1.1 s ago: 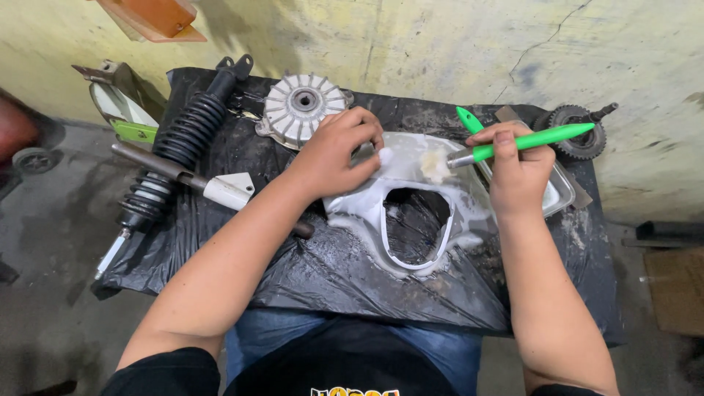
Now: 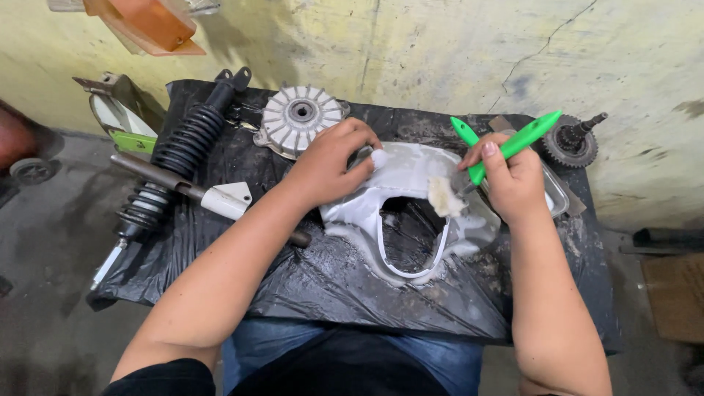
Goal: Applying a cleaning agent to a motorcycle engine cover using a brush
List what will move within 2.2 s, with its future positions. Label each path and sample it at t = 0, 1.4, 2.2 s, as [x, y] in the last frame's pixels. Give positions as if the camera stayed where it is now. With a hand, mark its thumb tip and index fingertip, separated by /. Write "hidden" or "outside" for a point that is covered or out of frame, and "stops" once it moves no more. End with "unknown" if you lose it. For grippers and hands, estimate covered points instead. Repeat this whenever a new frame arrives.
green-handled brush with pale bristles: [503, 153] [516, 145] [505, 150]
left hand: [372, 163]/[375, 150] [378, 196]/[389, 151] [374, 193]/[390, 151]
right hand: [487, 140]/[467, 161] [512, 129]/[493, 148] [491, 135]/[475, 157]

